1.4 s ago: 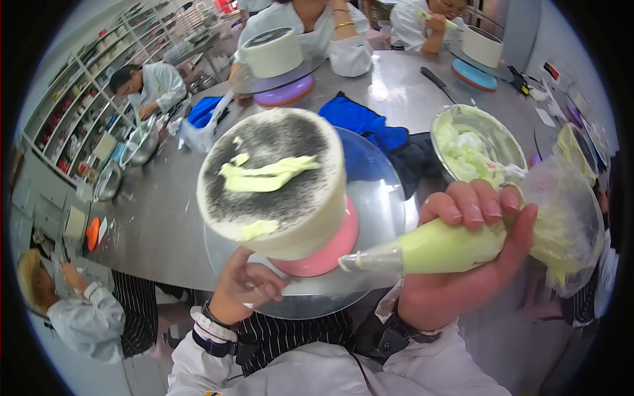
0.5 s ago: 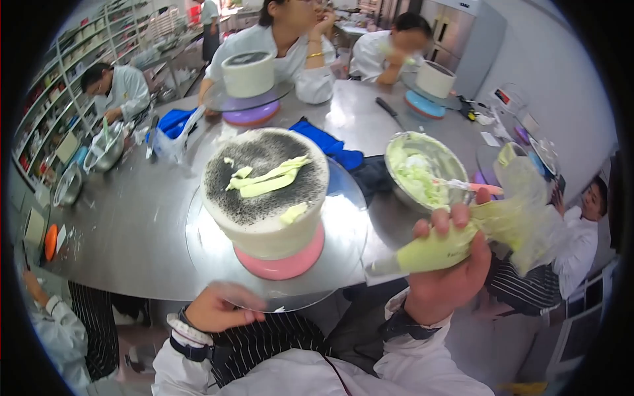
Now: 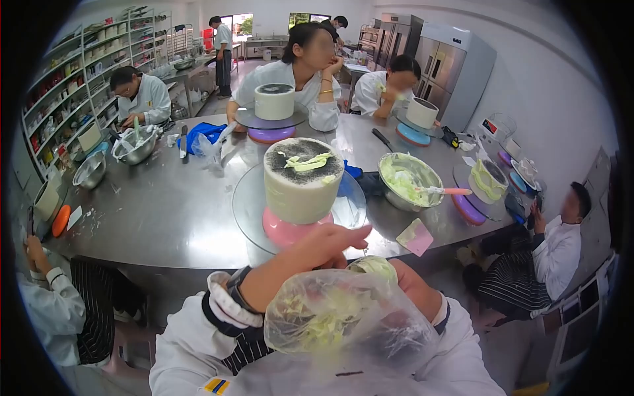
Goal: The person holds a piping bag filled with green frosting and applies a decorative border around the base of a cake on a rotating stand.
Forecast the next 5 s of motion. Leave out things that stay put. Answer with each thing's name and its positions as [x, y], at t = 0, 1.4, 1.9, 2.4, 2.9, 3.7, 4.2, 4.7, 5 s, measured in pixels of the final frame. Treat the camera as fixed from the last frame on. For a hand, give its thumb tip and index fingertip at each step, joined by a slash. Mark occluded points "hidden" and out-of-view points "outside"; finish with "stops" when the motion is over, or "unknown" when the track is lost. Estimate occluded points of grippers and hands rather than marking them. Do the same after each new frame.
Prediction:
piping bag of green frosting: [347, 302] [409, 242] [417, 207] [382, 198] [376, 200] stops
pink cake turntable with glass plate: [297, 229] [297, 229] [297, 229] [319, 196] [307, 197] [310, 203] stops
left hand: [347, 285]/[363, 239] [401, 270]/[408, 244] [274, 269]/[271, 244] [290, 264]/[296, 231] [267, 255]/[288, 228] stops
right hand: [373, 311]/[344, 283] [381, 259]/[387, 220] [443, 190]/[437, 180] [419, 187]/[412, 176] [407, 183]/[402, 178] stops

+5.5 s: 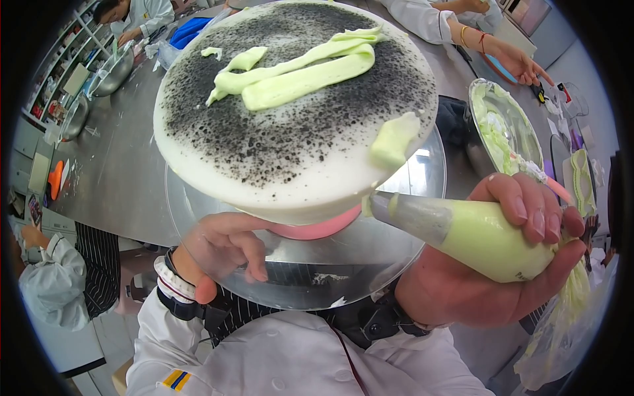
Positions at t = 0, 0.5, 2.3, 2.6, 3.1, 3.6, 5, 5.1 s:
right hand: [580, 251]/[573, 222] [578, 248]/[574, 224] [578, 245]/[574, 220] [579, 243]/[573, 218] [577, 242]/[572, 214] [577, 238]/[569, 211] [575, 234]/[568, 204] [575, 233]/[569, 203]

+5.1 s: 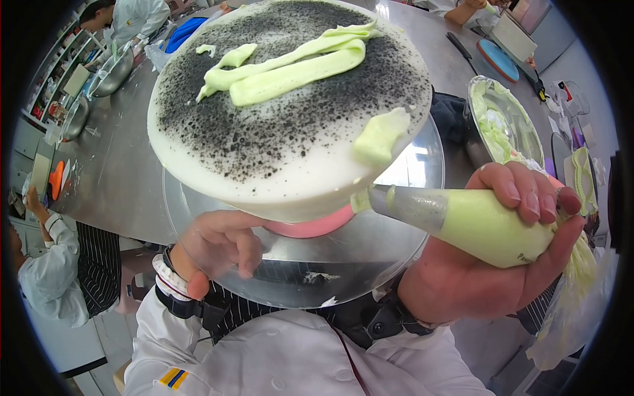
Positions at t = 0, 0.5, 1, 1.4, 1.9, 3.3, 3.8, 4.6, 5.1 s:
right hand: [578, 230]/[571, 199] [579, 236]/[573, 208] [579, 243]/[574, 217] [578, 240]/[572, 214] [578, 240]/[571, 211] [576, 233]/[567, 205] [574, 231]/[566, 200] [575, 233]/[567, 205] [577, 239]/[570, 211]

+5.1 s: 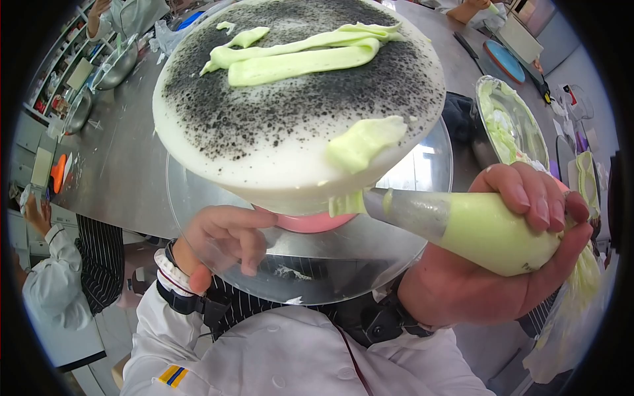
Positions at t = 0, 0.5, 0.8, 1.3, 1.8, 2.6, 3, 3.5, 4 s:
left hand: [184, 293]/[272, 216] [188, 297]/[273, 214] [187, 296]/[272, 214] [188, 295]/[276, 215] [198, 288]/[275, 207] [193, 287]/[268, 206] [193, 288]/[268, 210] [188, 292]/[269, 213] [199, 290]/[273, 207]

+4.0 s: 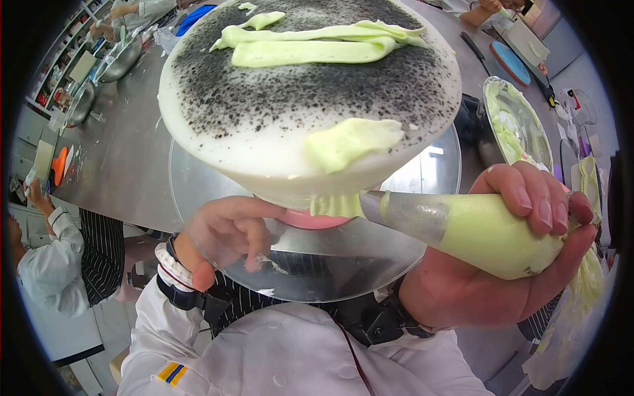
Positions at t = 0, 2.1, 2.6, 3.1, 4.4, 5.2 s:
left hand: [201, 287]/[278, 203] [199, 282]/[272, 221] [197, 284]/[272, 210] [182, 285]/[276, 210] [179, 285]/[278, 209] [187, 286]/[286, 207]

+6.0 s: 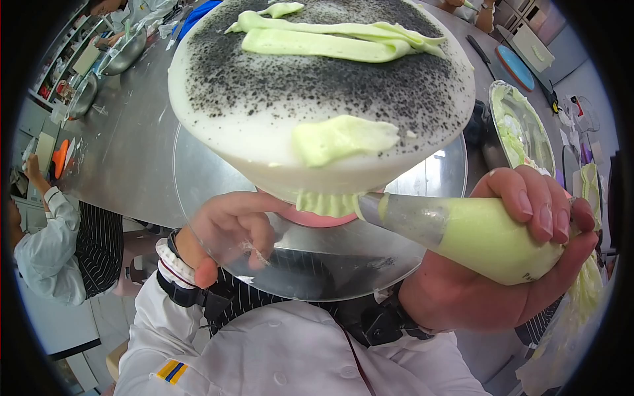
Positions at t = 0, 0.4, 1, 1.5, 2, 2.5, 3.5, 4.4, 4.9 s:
left hand: [185, 284]/[285, 206] [184, 286]/[281, 207] [182, 281]/[282, 208] [184, 282]/[280, 208] [182, 276]/[281, 204] [178, 281]/[272, 203] [193, 283]/[265, 241] [195, 285]/[273, 220] [196, 284]/[274, 234]

